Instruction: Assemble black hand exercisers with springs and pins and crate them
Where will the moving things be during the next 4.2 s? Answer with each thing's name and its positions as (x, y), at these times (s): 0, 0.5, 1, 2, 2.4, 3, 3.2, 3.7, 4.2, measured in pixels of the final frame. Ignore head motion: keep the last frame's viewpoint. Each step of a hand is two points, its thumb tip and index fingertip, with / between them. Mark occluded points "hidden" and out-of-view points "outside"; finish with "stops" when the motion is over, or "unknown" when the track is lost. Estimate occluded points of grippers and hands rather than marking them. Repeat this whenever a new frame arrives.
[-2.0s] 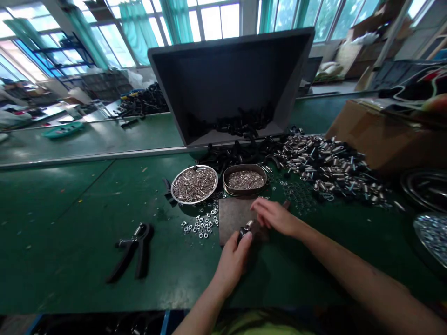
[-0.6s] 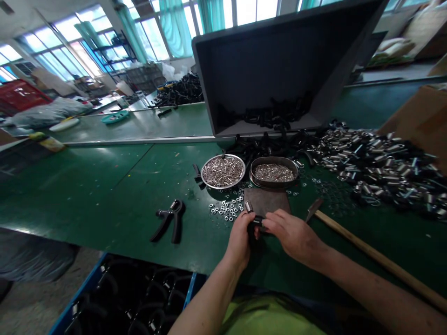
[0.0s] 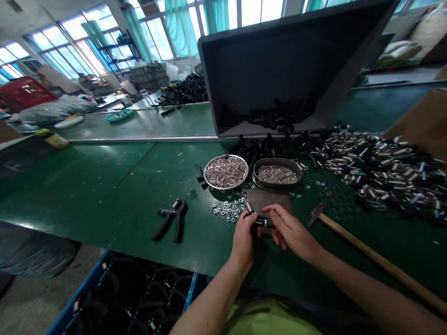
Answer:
black exerciser handle with spring: (254, 224) (250, 215) (262, 220) (262, 218) (261, 220) (264, 220) (265, 220) (253, 217) (251, 221)
left hand: (254, 213)/(255, 219) (266, 220)/(247, 208) (273, 231)/(263, 212) (270, 233)/(261, 213) (270, 232)/(260, 213) (271, 233)/(266, 207) (271, 232)/(265, 207) (253, 201)/(256, 207) (240, 199)/(253, 208)
right hand: (269, 220)/(261, 212) (261, 203)/(259, 216) (232, 175)/(232, 178) (268, 205)/(265, 206) (265, 208)/(259, 209) (265, 175)/(266, 172) (267, 172)/(268, 172) (283, 172)/(278, 172) (275, 170)/(272, 171)

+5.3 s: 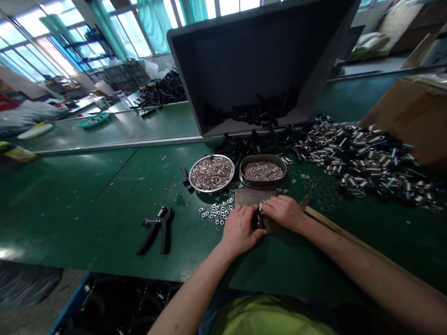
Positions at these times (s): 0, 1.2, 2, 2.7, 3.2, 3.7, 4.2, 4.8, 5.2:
black exerciser handle with spring: (258, 220) (256, 220) (272, 230) (275, 232) (260, 245) (259, 257) (250, 253) (245, 257) (253, 255)
wooden-handled hammer: (353, 241) (313, 237) (351, 243) stops
black hooked exerciser handle: (185, 178) (185, 178) (185, 178) (177, 192) (242, 231) (240, 233) (233, 235) (230, 236) (233, 242)
left hand: (266, 232)/(259, 209) (264, 233)/(253, 212) (213, 191)/(219, 187) (174, 182)/(176, 184) (274, 245)/(250, 223) (264, 241)/(250, 220) (254, 239)/(242, 218) (252, 247)/(235, 210) (255, 254)/(236, 217)
right hand: (261, 210)/(262, 213) (290, 222)/(278, 211) (272, 210)/(265, 209) (279, 208)/(271, 209) (268, 228)/(263, 234) (271, 231)/(269, 233) (260, 235)/(259, 232) (257, 220)/(251, 235) (243, 232)/(248, 237)

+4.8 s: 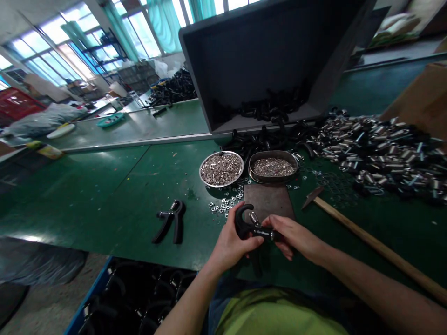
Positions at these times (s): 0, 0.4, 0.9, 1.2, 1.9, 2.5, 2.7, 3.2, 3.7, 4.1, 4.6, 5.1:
black exerciser handle with spring: (255, 249) (263, 247) (271, 247) (270, 233) (270, 233) (270, 233) (270, 233) (270, 233) (270, 233) (269, 233) (269, 233) (252, 218)
wooden-handled hammer: (369, 239) (369, 239) (369, 239) (369, 239) (369, 239) (369, 239) (369, 239) (366, 237) (339, 234) (345, 249) (340, 257) (313, 203)
black hooked exerciser handle: (240, 229) (244, 234) (256, 229) (250, 226) (250, 226) (250, 226) (250, 226) (252, 227) (253, 223) (251, 222) (253, 222) (271, 220)
left hand: (263, 239)/(245, 204) (265, 246)/(246, 210) (274, 244)/(263, 209) (247, 191)/(244, 183) (228, 176)/(228, 175) (232, 173)/(230, 177) (243, 193)/(241, 197) (263, 210)/(260, 213) (264, 215)/(262, 217) (262, 224)/(255, 214) (254, 227)/(256, 216) (277, 230)/(273, 218)
right hand: (268, 214)/(261, 229) (253, 225)/(258, 230) (264, 222)/(265, 219) (255, 188)/(258, 191) (233, 165)/(231, 164) (267, 196)/(262, 195) (265, 198)/(258, 199) (318, 214)/(322, 207) (307, 206)/(294, 193) (307, 222)/(291, 206) (306, 235)/(289, 219) (307, 187)/(303, 186)

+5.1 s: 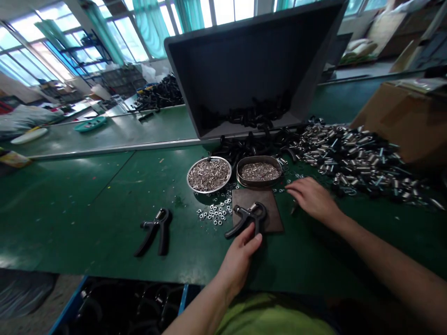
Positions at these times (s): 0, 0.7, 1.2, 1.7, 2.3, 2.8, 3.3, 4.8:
black exerciser handle with spring: (240, 223) (244, 226) (244, 226) (244, 226) (247, 219) (247, 218) (247, 218) (146, 228)
wooden-handled hammer: (296, 206) (296, 206) (296, 206) (296, 206) (296, 206) (356, 237) (318, 233) hidden
black hooked exerciser handle: (258, 224) (263, 229) (263, 229) (263, 229) (263, 229) (263, 227) (263, 229) (162, 229)
left hand: (263, 234)/(260, 222) (247, 178)/(247, 177) (249, 172)/(250, 172) (242, 198)/(239, 198) (255, 217)/(256, 216) (256, 217)/(253, 212) (256, 218)/(252, 211) (153, 224)/(149, 225)
right hand: (290, 190)/(286, 189) (257, 170)/(257, 171) (265, 173)/(260, 171) (258, 202)/(257, 203) (258, 203)/(255, 201) (328, 221)/(333, 222) (291, 212)/(280, 201) unknown

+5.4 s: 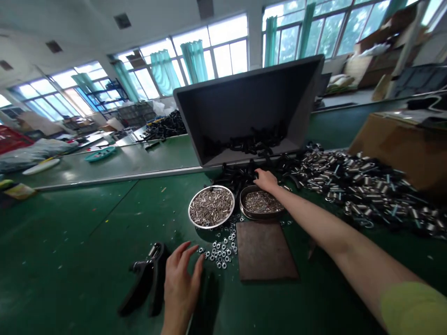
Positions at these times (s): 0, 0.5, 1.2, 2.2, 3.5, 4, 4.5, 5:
black exerciser handle: (254, 175) (261, 250) (210, 249) (239, 272) (263, 291) (268, 298) (270, 294) (270, 285)
steel coil spring: hidden hidden (288, 187) (273, 272) (274, 267) (277, 270) hidden hidden
left hand: (200, 256)/(198, 247) (264, 253)/(258, 231) (211, 251)/(214, 246) (263, 277)/(258, 264) (289, 290)/(279, 279) (288, 295)/(279, 288) (265, 256)/(280, 277) (280, 274)/(280, 281)
right hand: (254, 179)/(255, 170) (263, 236)/(255, 226) (287, 191)/(287, 187) (266, 280)/(266, 269) (271, 273)/(264, 268) (299, 207)/(299, 209) (274, 255)/(275, 259) (276, 274)/(273, 273)

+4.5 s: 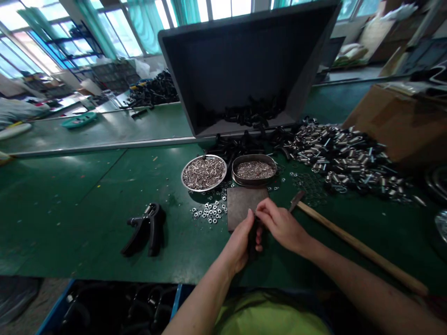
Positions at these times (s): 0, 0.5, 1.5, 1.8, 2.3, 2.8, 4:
black exerciser handle: (252, 236) (253, 231) (232, 229) (239, 230) (234, 229) (231, 225) (244, 217)
steel coil spring: hidden hidden (226, 207) (230, 205) (224, 207) (224, 205) (247, 204)
adjusting screw with black knob: hidden hidden (287, 156) (253, 211) (244, 219) (241, 218) (249, 223)
left hand: (251, 209)/(262, 226) (262, 222)/(262, 229) (228, 207)/(233, 216) (234, 208)/(239, 216) (231, 211)/(235, 218) (230, 210)/(233, 218) (254, 227)/(244, 210)
right hand: (259, 209)/(259, 212) (259, 223)/(256, 223) (285, 162)/(281, 159) (259, 214)/(254, 211) (243, 219)/(240, 211) (242, 216)/(238, 214) (210, 168)/(209, 170)

